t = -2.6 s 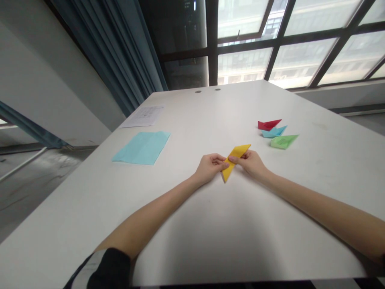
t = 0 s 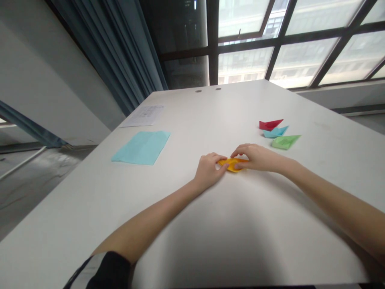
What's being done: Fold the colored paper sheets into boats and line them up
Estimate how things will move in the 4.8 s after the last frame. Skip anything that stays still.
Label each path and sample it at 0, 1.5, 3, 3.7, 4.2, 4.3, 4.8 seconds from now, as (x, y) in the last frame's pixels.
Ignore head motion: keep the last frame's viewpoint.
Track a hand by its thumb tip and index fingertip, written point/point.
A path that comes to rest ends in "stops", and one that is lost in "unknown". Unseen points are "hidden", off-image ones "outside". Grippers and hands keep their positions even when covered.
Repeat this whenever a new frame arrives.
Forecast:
yellow paper boat: (233, 165) (233, 167) (291, 155) (302, 155) stops
left hand: (228, 164)/(228, 160) (235, 170)/(229, 161) (234, 179)/(223, 156) (234, 180)/(223, 156) (237, 179)/(226, 157) (236, 179)/(225, 157) (172, 146)/(167, 145)
right hand: (236, 164)/(232, 160) (237, 166)/(231, 163) (297, 155)/(290, 154) (237, 178)/(228, 156) unknown

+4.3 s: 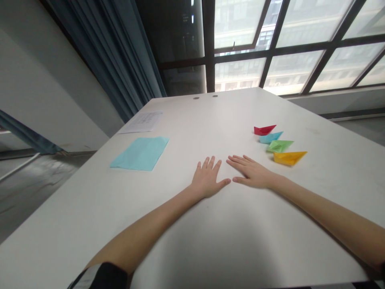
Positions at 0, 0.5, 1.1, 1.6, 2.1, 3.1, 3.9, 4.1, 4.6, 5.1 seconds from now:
light blue paper sheet: (141, 153) (139, 153) (170, 164) (209, 170) (224, 165) (225, 163) (227, 172) stops
left hand: (231, 181)/(221, 161) (173, 152)/(168, 151) (185, 162)/(190, 164) (228, 183)/(225, 172) (207, 161)/(203, 157) (202, 160)/(200, 148) (194, 162)/(204, 162) (197, 159)/(204, 160) (223, 179)/(222, 163) (223, 181)/(209, 159)

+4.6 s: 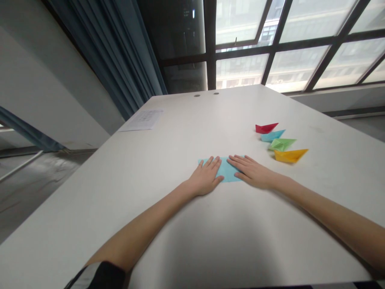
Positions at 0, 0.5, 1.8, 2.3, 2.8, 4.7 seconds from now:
light blue paper sheet: (226, 169) (225, 169) (218, 168) (228, 166) (221, 167) (220, 166)
left hand: (223, 177)/(222, 161) (223, 179)/(209, 157) (213, 187)/(208, 156) (200, 163)/(193, 145) (199, 164)/(189, 147) (190, 157)/(199, 159)
right hand: (235, 174)/(228, 160) (237, 177)/(234, 157) (225, 178)/(224, 177) (237, 137)/(236, 141) (237, 149)/(239, 149) (248, 155)/(239, 156)

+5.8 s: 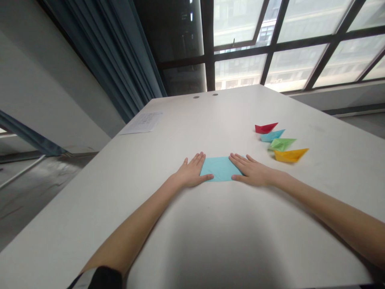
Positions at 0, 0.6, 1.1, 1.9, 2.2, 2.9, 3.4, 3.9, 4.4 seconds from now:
right hand: (232, 178)/(228, 158) (234, 181)/(229, 173) (236, 175)/(233, 178) (239, 150)/(238, 149) (240, 160)/(240, 150) (241, 155)/(243, 157) (242, 156)/(242, 157) (251, 155)/(241, 156) (227, 172)/(222, 157)

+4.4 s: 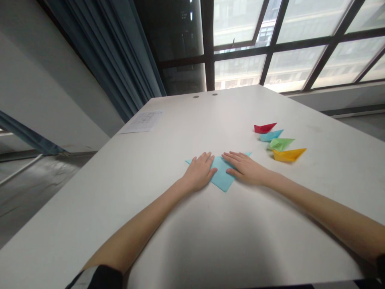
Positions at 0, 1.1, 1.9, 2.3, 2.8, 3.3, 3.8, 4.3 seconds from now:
left hand: (216, 168)/(215, 156) (215, 178)/(199, 157) (206, 163)/(200, 153) (206, 165)/(198, 150) (204, 180)/(204, 159) (198, 167)/(195, 158) (196, 165)/(197, 158) (194, 164)/(197, 157)
right hand: (227, 171)/(222, 157) (234, 184)/(225, 158) (232, 166)/(231, 167) (241, 148)/(242, 138) (239, 162)/(231, 159) (237, 164)/(238, 164) (239, 162)/(239, 150) (242, 161)/(240, 147)

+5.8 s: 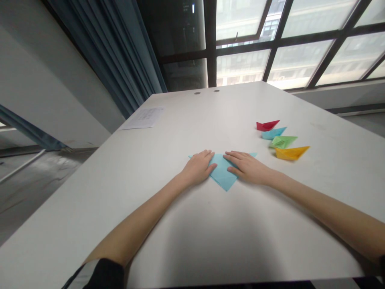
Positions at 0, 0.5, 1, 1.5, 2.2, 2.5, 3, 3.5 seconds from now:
light blue paper sheet: (223, 169) (223, 168) (220, 168) (215, 169) (213, 180) (212, 184) (212, 184) (219, 178)
left hand: (216, 165)/(215, 154) (221, 173)/(217, 157) (217, 173)/(204, 153) (209, 176)/(199, 155) (209, 162)/(211, 161) (212, 164)/(215, 164) (211, 163)/(215, 163) (203, 197)/(220, 163)
right hand: (228, 169)/(223, 157) (228, 176)/(225, 157) (234, 175)/(237, 152) (240, 165)/(238, 153) (235, 157)/(233, 156) (235, 154)/(233, 151) (237, 153)/(236, 152) (242, 148)/(241, 148)

